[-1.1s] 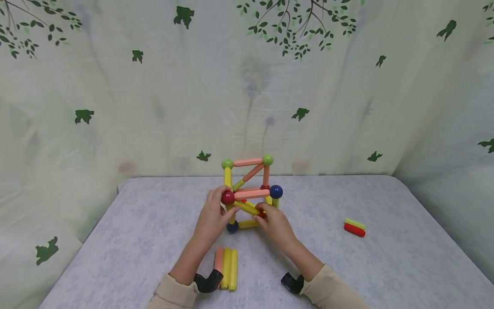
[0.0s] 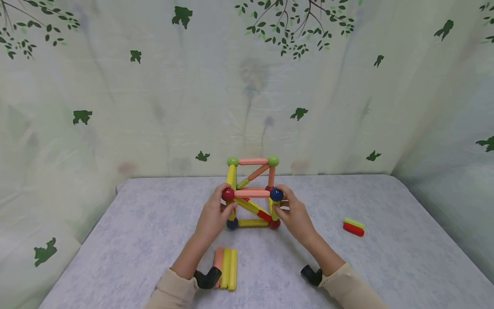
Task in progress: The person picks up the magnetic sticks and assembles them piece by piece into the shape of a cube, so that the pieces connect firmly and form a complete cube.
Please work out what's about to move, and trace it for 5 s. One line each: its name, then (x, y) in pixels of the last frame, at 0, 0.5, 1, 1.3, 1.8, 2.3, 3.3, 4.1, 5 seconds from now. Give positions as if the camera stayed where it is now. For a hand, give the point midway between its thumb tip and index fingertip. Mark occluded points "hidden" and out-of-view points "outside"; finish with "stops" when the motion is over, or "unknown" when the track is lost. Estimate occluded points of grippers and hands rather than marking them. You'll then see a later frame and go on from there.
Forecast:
magnetic stick-and-ball cube frame: (253, 194) (267, 200) (267, 201) (269, 201) (268, 197) stops
short red magnetic stick: (265, 215) (259, 224) (258, 225) (257, 223) hidden hidden hidden hidden hidden
long yellow magnetic stick: (232, 270) (232, 270) (232, 270) (232, 270) (232, 270) (232, 270) (241, 271) (269, 199) (267, 199)
left hand: (227, 195) (231, 186) (249, 197) (265, 211) (243, 200) (237, 200) (236, 198) (236, 200) (215, 241)
right hand: (267, 198) (260, 212) (289, 183) (291, 187) (286, 199) (278, 204) (238, 266) (266, 202) (320, 212)

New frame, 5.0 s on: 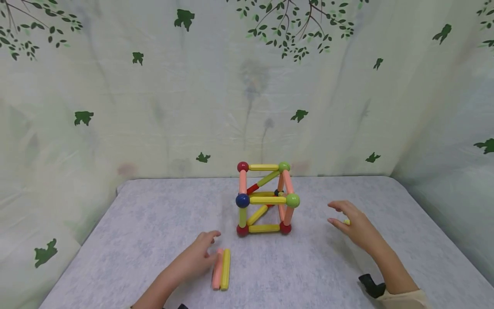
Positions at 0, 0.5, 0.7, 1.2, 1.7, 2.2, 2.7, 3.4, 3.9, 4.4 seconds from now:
long pink magnetic stick: (218, 269) (229, 269) (239, 266) (251, 228) (259, 223) (255, 219) (258, 228) (262, 229) (262, 221) (261, 213)
short red magnetic stick: (352, 230) (351, 230) (348, 228) (294, 224) (277, 225) (275, 223) (277, 225) (278, 228) (277, 224) (276, 220)
left hand: (216, 242) (230, 262) (240, 258) (246, 224) (248, 221) (254, 217) (258, 225) (261, 229) (247, 212) (243, 204)
right hand: (321, 213) (338, 231) (334, 229) (284, 225) (264, 226) (263, 225) (262, 227) (261, 229) (259, 225) (258, 219)

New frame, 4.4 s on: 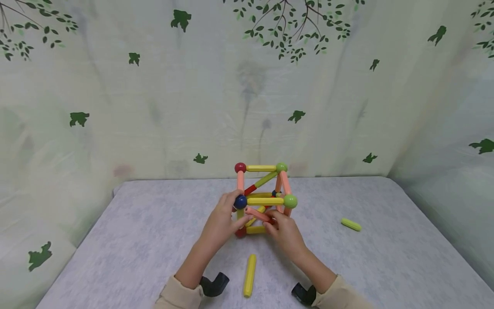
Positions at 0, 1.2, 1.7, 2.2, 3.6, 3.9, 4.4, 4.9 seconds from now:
long yellow magnetic stick: (250, 276) (250, 276) (250, 276) (243, 273) (264, 175) (265, 175) (260, 168) (258, 173)
short light green magnetic stick: (351, 225) (351, 225) (351, 225) (350, 226) (284, 189) (283, 191) (276, 181) hidden
left hand: (241, 205) (238, 204) (247, 255) (246, 263) (248, 168) (251, 167) (243, 165) (239, 172)
right hand: (256, 220) (265, 218) (324, 215) (337, 223) (270, 190) (268, 189) (257, 175) (253, 178)

